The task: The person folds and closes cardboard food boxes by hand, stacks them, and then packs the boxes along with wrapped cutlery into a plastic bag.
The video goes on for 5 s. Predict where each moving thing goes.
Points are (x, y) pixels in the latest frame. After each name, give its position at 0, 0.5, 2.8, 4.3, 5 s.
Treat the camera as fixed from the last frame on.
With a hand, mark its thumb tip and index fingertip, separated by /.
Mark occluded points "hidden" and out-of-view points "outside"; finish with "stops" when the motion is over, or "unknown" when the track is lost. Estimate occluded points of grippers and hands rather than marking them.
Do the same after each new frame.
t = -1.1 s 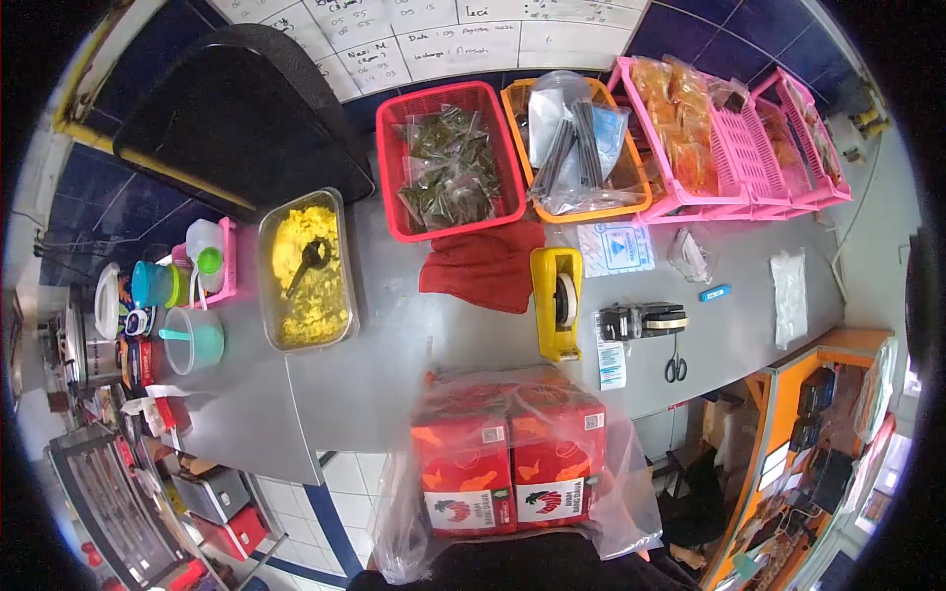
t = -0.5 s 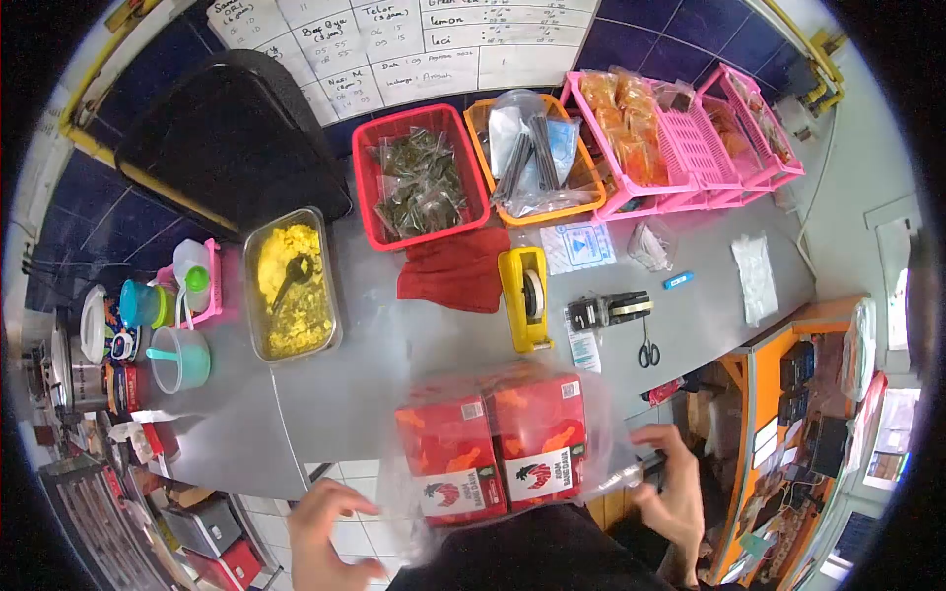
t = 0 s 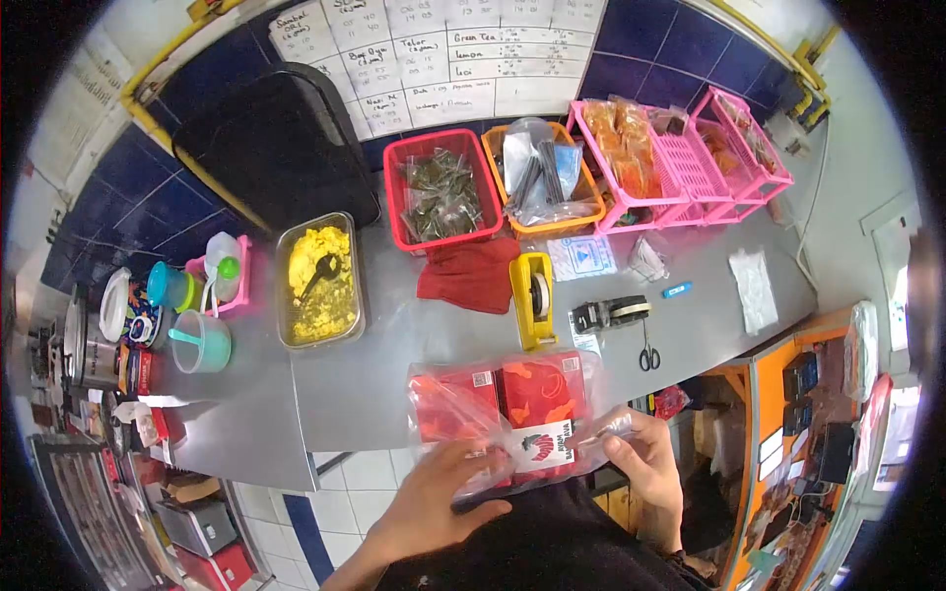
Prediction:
clear plastic carrier bag: (506, 426) (510, 425) (489, 410) stops
bunch of wrapped black plastic spoons: hidden hidden (575, 87) (652, 397) (596, 306)
left hand: (501, 507)/(492, 462) (389, 526)/(423, 488) (338, 556)/(317, 552) (665, 405)/(635, 359) (618, 294)/(585, 293)
right hand: (605, 439)/(589, 437) (670, 457)/(627, 428) (567, 86)/(564, 81) (676, 411)/(651, 407) (653, 263)/(629, 263)

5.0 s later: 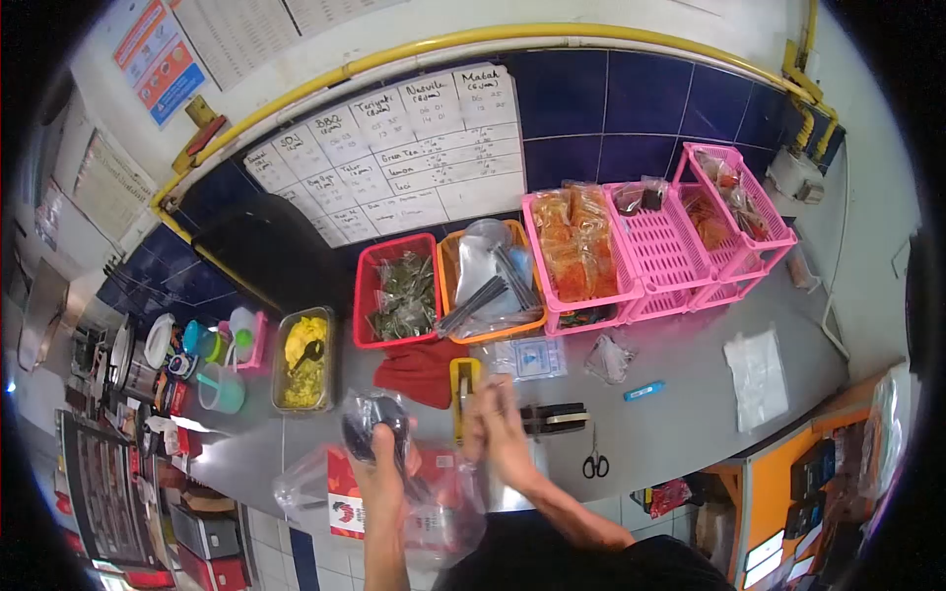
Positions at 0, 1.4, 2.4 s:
bunch of wrapped black plastic spoons: (378, 433) (383, 403) (395, 406)
left hand: (381, 429)/(394, 418) (378, 394)/(388, 394) (421, 406)/(406, 389)
right hand: (482, 396)/(470, 391) (493, 303)/(489, 301) (496, 311)/(495, 299)

